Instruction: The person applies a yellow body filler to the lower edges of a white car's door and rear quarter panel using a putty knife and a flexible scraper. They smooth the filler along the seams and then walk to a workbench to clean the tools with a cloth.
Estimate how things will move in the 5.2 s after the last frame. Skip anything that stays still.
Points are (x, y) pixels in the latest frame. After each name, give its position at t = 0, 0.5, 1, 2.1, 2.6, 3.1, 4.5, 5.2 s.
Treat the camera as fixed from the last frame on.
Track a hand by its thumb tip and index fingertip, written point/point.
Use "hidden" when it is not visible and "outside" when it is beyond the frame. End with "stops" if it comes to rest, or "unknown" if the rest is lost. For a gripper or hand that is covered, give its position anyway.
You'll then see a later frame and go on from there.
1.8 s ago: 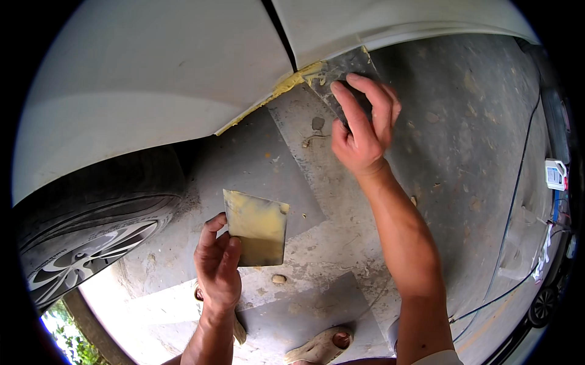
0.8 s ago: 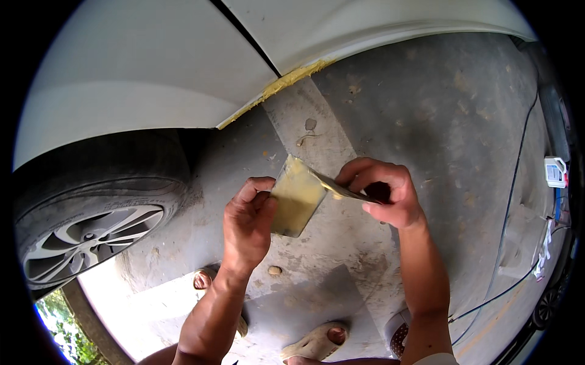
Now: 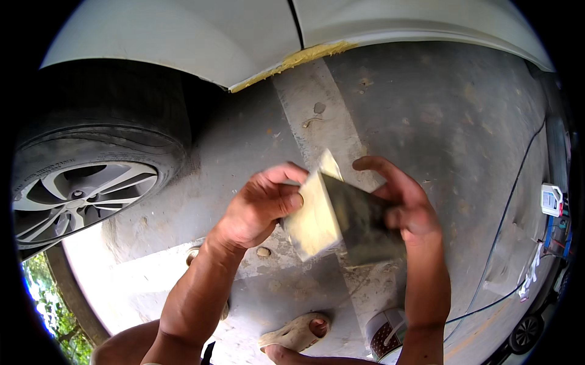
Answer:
dark metal filler scraper: (364, 222) (337, 111) (321, 100) (365, 86) (385, 82) (341, 205) (362, 73) (284, 90)
yellow filler-coated scraper: (311, 210) (273, 203) (267, 205) (265, 208) (263, 211) (289, 221) (210, 205) (200, 205)
left hand: (295, 194)/(302, 178) (253, 198)/(259, 182) (248, 202)/(254, 185) (252, 199)/(252, 185) (251, 201)/(253, 184) (275, 204)/(285, 187) (202, 200)/(212, 177) (185, 205)/(198, 180)
right hand: (398, 210)/(371, 158) (363, 99)/(364, 87) (343, 84)/(346, 71) (386, 77)/(389, 66) (406, 76)/(409, 67) (367, 183)/(357, 171) (338, 89)/(365, 74) (262, 111)/(286, 97)

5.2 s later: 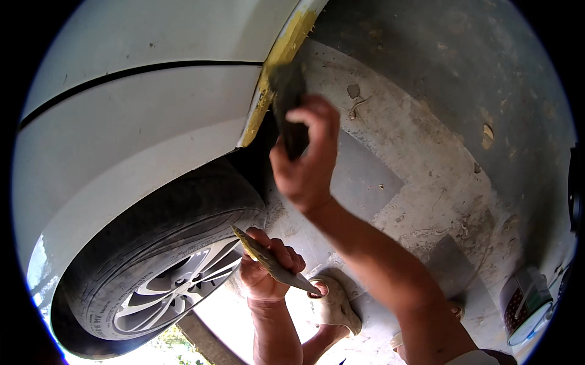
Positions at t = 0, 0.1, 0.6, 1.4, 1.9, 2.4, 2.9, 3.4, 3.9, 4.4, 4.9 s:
dark metal filler scraper: (290, 109) (273, 143) (320, 141) (265, 120) (319, 196) (338, 23) (260, 172) (336, 99) (279, 124) (326, 175) (312, 59)
yellow filler-coated scraper: (274, 263) (272, 263) (270, 230) (247, 262) (271, 220) (264, 262) (262, 267) (270, 237) (262, 252) (279, 224) (262, 245)
left hand: (258, 270)/(264, 240) (262, 264)/(260, 241) (257, 237)/(244, 215) (221, 246)/(236, 232) (258, 227)/(248, 203) (260, 262)/(249, 239) (257, 265)/(245, 241) (256, 239)/(240, 223) (256, 251)/(241, 229) (266, 232)/(255, 214) (257, 243)/(241, 224)
right hand: (287, 142)/(294, 116) (283, 178)/(284, 154) (345, 165)/(331, 151) (264, 152)/(270, 133) (343, 204)/(329, 191) (332, 57)/(345, 32) (283, 204)/(283, 178) (355, 126)/(350, 103) (296, 156)/(297, 130) (352, 175)/(335, 164) (312, 86)/(323, 61)

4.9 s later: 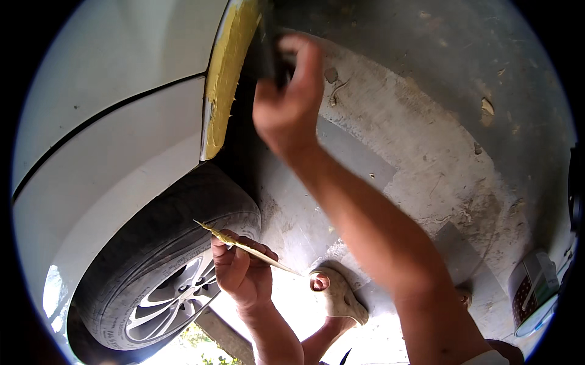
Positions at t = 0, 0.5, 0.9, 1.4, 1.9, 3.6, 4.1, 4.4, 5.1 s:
dark metal filler scraper: (271, 50) (302, 208) (317, 115) (271, 163) (249, 165) (301, 132) (262, 116) (304, 62) (325, 139)
yellow filler-coated scraper: (248, 250) (269, 224) (284, 233) (297, 268) (301, 291) (279, 226) (295, 246) (295, 241) (288, 225)
left hand: (242, 249)/(225, 232) (253, 234)/(242, 214) (258, 237)/(262, 228) (271, 267)/(276, 260) (279, 278)/(279, 274) (263, 238)/(257, 222) (282, 256)/(274, 243) (282, 251)/(275, 237) (276, 232)/(264, 219)
right hand: (277, 79)/(283, 49) (333, 224)/(317, 207) (341, 129)/(339, 118) (302, 160)/(302, 160) (284, 162)/(283, 164) (334, 132)/(327, 130) (286, 102)/(279, 108) (325, 65)/(324, 64) (345, 139)/(340, 129)

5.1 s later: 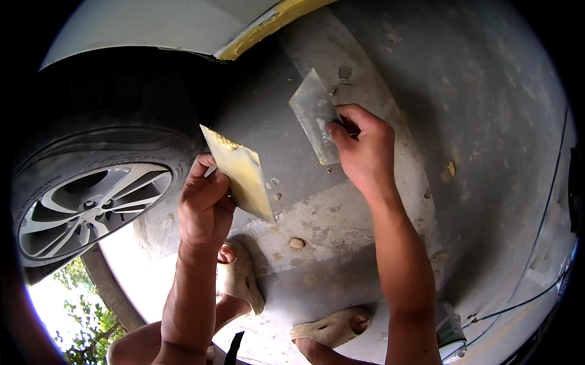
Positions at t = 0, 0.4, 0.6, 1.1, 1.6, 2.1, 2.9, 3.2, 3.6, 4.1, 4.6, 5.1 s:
dark metal filler scraper: (317, 117) (328, 131) (358, 139) (367, 154) (395, 166) (406, 215) (403, 213) (443, 211) hidden hidden hidden hidden
yellow filler-coated scraper: (242, 175) (260, 171) (269, 134) (274, 124) (267, 133) (247, 141) (246, 141) (264, 209) hidden hidden hidden hidden
left hand: (225, 177)/(221, 157) (237, 172)/(238, 168) (242, 130)/(252, 130) (249, 113)/(255, 113) (239, 114)/(251, 115) (227, 124)/(239, 124) (224, 127)/(234, 124) (234, 208)/(241, 192) unknown
right hand: (334, 127)/(335, 116) (341, 142)/(343, 130) (368, 150)/(372, 136) (376, 163)/(381, 150) (402, 181)/(410, 170) (404, 229)/(408, 222) (401, 228)/(407, 221) (441, 226)/(448, 217) unknown

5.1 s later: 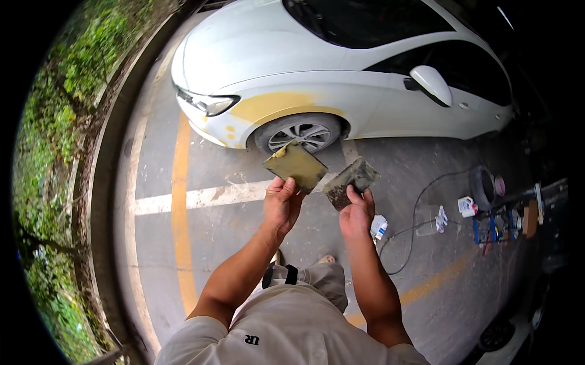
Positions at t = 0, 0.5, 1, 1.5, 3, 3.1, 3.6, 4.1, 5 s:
dark metal filler scraper: (351, 183) (443, 251) (471, 301) (503, 286) (526, 296) (526, 292) (527, 300) (530, 289) (537, 266)
yellow filler-coated scraper: (295, 167) (439, 228) (470, 300) (489, 279) (519, 293) (520, 290) (522, 292) (528, 286) (535, 262)
left hand: (291, 178)/(294, 167) (433, 239)/(439, 227) (468, 301)/(477, 297) (487, 285)/(489, 283) (520, 294)/(518, 295) (522, 291)/(521, 293) (523, 288)/(522, 289) (529, 283)/(528, 283) (536, 261)/(535, 261)
right hand: (349, 187)/(356, 179) (443, 252)/(449, 246) (469, 303)/(473, 298) (500, 289)/(504, 289) (526, 296)/(527, 297) (526, 293)/(527, 294) (526, 301)/(527, 301) (529, 290)/(530, 288) (538, 265)/(538, 260)

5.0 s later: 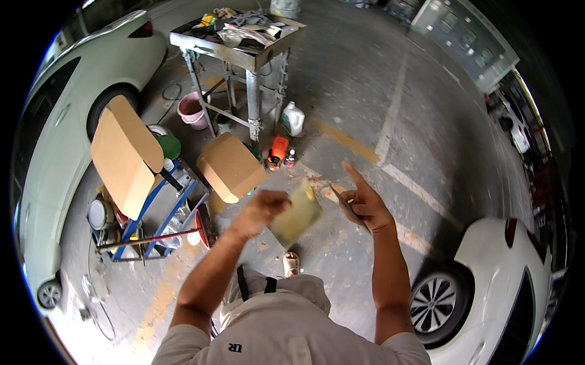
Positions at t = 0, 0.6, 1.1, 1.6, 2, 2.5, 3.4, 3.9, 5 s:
dark metal filler scraper: (348, 209) (337, 163) (317, 175) (294, 177) (296, 157) (313, 145) (338, 175) (329, 181) (315, 181)
yellow filler-coated scraper: (295, 214) (304, 186) (295, 183) (253, 169) (266, 175) (280, 193) (281, 209) (293, 201) (287, 192)
left hand: (291, 209)/(287, 214) (296, 183)/(293, 188) (283, 186)/(284, 185) (254, 177)/(244, 162) (273, 188)/(268, 176) (270, 194)/(274, 192) (273, 206)/(273, 206) (285, 200)/(283, 193) (275, 192)/(274, 193)
right hand: (348, 205)/(347, 167) (334, 158)/(321, 142) (305, 165)/(297, 162) (295, 181)/(296, 174) (295, 167)/(302, 154) (314, 155)/(313, 144) (342, 173)/(344, 171) (334, 179)/(325, 170) (320, 180)/(316, 179)

